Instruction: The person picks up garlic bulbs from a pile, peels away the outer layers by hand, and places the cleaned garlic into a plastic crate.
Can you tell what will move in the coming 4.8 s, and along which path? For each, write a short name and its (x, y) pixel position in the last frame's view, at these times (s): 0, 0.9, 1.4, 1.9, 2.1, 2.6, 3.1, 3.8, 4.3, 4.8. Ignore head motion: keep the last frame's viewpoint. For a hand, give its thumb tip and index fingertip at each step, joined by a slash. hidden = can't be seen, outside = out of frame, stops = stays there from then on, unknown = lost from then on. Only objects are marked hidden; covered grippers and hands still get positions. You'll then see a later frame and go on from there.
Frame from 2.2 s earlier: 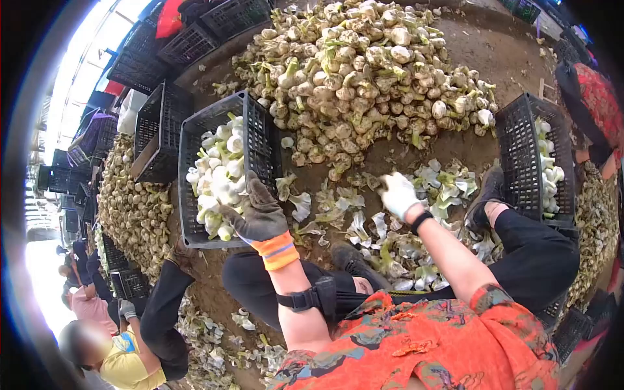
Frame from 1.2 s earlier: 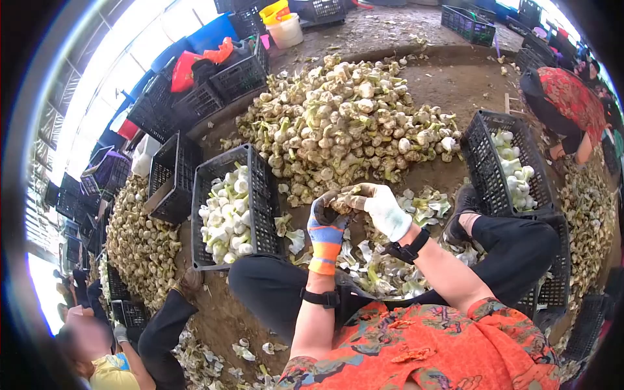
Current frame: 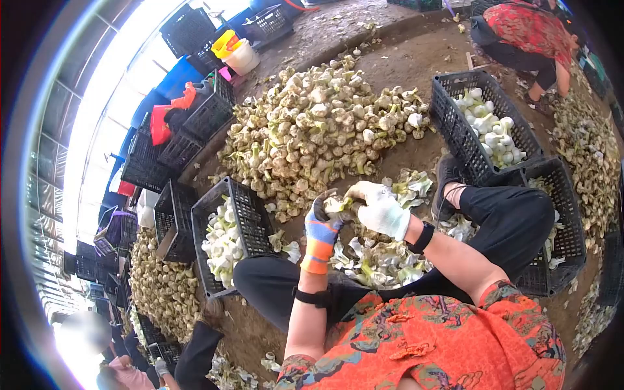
small garlic bulb: (334, 206) (325, 226) (322, 207) (321, 205) (309, 203) (278, 217) hidden hidden hidden hidden
large garlic bulb: hidden hidden hidden hidden hidden hidden (306, 206) (300, 207) (321, 205) (319, 214)
left hand: (348, 213)/(336, 193) (341, 236)/(308, 196) (321, 218)/(305, 203) (309, 215)/(303, 210) (303, 214)/(297, 209) (264, 223)/(269, 215) (259, 222)/(254, 221) (315, 218)/(288, 204) (315, 216)/(306, 196) (312, 231)/(320, 203)
right hand: (354, 206)/(347, 196) (341, 220)/(333, 209) (334, 209)/(336, 205) (336, 206)/(337, 195) (317, 208)/(314, 202) (335, 214)/(332, 216) (307, 210)/(304, 204) (302, 201)/(300, 196) (340, 205)/(333, 193) (342, 210)/(335, 203)

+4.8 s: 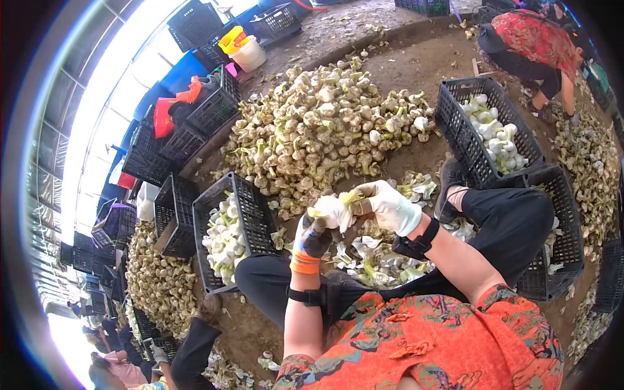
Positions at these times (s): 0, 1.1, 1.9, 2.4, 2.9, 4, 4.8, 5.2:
large garlic bulb: (331, 211) (336, 205) (339, 210) (313, 209) (316, 203) hidden hidden hidden
garlic bulb with thin green stem: hidden hidden hidden hidden hidden (353, 197) (339, 207) (337, 205)
left hand: (323, 228)/(330, 201) (339, 218)/(318, 195) (323, 208)/(332, 195) (291, 207)/(305, 195) (318, 199)/(327, 195) (358, 205)/(350, 188) (354, 221)/(331, 200) (331, 207)/(336, 197)
right hand: (354, 207)/(346, 201) (356, 206)/(357, 198) (352, 203)/(350, 202) (359, 226)/(360, 218) (359, 214)/(350, 205) (360, 191)/(357, 192) (349, 206)/(343, 199) (356, 208)/(351, 198)

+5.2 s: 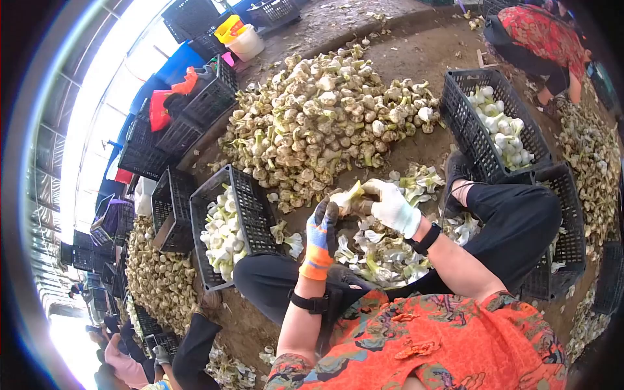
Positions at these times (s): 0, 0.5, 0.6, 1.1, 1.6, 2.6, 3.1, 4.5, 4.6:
left hand: (334, 205)/(339, 194) (350, 210)/(343, 193) (356, 213)/(344, 191) (364, 218)/(341, 197) (364, 216)/(341, 197) (356, 213)/(345, 196) (362, 222)/(338, 188) (346, 216)/(323, 194) (342, 216)/(325, 199)
right hand: (361, 206)/(354, 195) (353, 204)/(354, 197) (356, 204)/(356, 196) (347, 206)/(343, 197) (352, 205)/(346, 198) (362, 200)/(362, 195) (361, 208)/(358, 198) (355, 197)/(353, 199) (356, 194)/(351, 197)

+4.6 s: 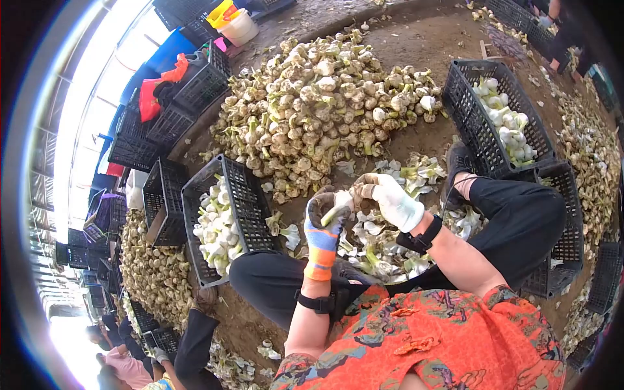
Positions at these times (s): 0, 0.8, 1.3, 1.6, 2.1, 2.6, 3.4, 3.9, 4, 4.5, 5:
garlic bulb with thin green stem: (342, 202) (338, 205) (333, 204) (330, 203) (330, 208) hidden hidden hidden hidden hidden hidden
garlic bulb with short green stem: hidden hidden hidden hidden hidden (295, 166) (301, 196) (326, 201) (333, 200) (354, 190) (356, 181)
left hand: (345, 212)/(327, 193) (338, 214)/(330, 205) (330, 214)/(334, 205) (331, 214)/(325, 204) (325, 219)/(322, 211) (244, 214)/(257, 207) (313, 204)/(289, 187) (339, 209)/(316, 186) (346, 209)/(322, 185) (363, 202)/(343, 176) (347, 191)/(340, 170)
right hand: (361, 190)/(356, 192) (356, 197)/(355, 162) (347, 199)/(343, 169) (360, 191)/(356, 166) (356, 187)/(360, 179) (307, 170)/(299, 163) (299, 194)/(302, 188) (333, 202)/(332, 193) (344, 197)/(339, 186) (366, 193)/(361, 178) (369, 188)/(369, 175)

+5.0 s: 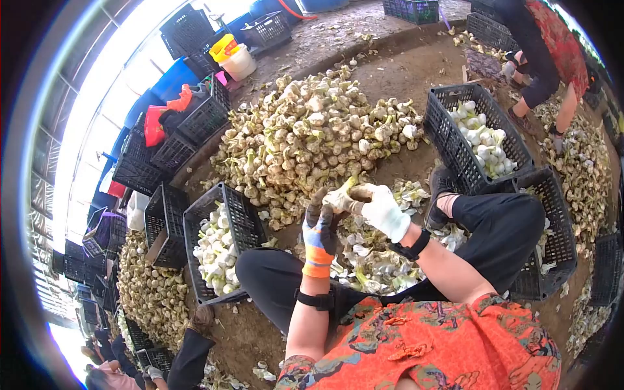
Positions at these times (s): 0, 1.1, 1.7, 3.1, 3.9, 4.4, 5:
garlic bulb with short green stem: (337, 200) (374, 192) hidden hidden hidden hidden hidden
garlic bulb with thick long stem: hidden hidden (356, 179) (328, 200) (342, 197) (339, 202) (342, 213)
left hand: (330, 208)/(324, 191) (361, 210)/(347, 181) (326, 203)/(317, 196) (342, 211)/(313, 194) (341, 205)/(337, 191) (356, 213)/(335, 187) (361, 220)/(342, 192)
right hand: (348, 205)/(349, 195) (381, 180)/(375, 178) (358, 181)/(360, 173) (331, 193)/(328, 188) (364, 195)/(354, 183) (366, 201)/(356, 194) (358, 207)/(353, 200)

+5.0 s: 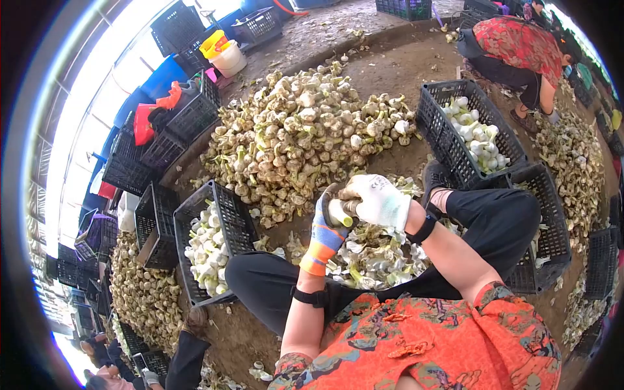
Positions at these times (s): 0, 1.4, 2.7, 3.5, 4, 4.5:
garlic bulb with thick long stem: (336, 210) (322, 200) (373, 208) (345, 186) (363, 189) (363, 194)
left hand: (355, 217)/(336, 188) (299, 201)/(317, 188) (349, 211)/(337, 196) (345, 194)/(339, 179) (358, 201)/(352, 192) (353, 202)/(349, 197)
right hand: (353, 204)/(347, 196) (345, 191)/(339, 178) (372, 205)/(367, 209) (354, 195)/(346, 179) (372, 199)/(369, 176) (372, 199)/(367, 179)

